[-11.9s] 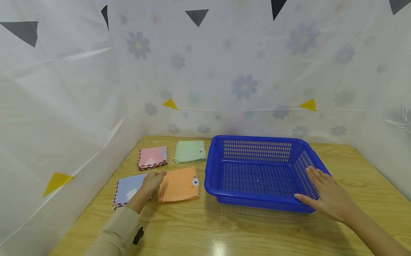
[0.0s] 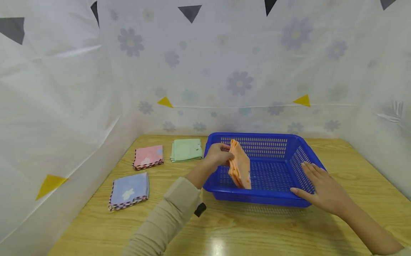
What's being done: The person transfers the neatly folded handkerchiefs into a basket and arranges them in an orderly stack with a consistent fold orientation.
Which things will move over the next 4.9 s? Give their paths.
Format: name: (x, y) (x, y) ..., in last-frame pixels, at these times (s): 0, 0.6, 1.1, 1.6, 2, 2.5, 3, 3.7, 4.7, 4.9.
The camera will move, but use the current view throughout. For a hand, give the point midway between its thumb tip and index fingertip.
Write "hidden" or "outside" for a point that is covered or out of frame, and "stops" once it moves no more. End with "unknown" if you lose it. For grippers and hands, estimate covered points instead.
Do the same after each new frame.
orange folded handkerchief: (240, 165) (244, 169) (242, 172) (240, 175) (238, 177) stops
left hand: (235, 154) (240, 159) (234, 163) (229, 169) (225, 169) (225, 156) (220, 153) (198, 157) (168, 169) (165, 169)

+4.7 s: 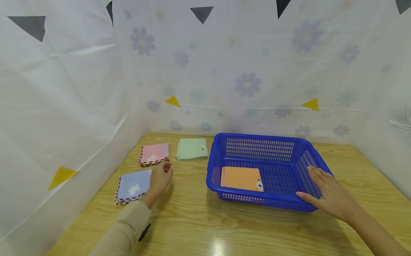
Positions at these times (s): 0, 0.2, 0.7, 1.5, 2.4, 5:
left hand: (173, 167) (171, 167) (161, 169) (141, 175) (123, 186) unknown

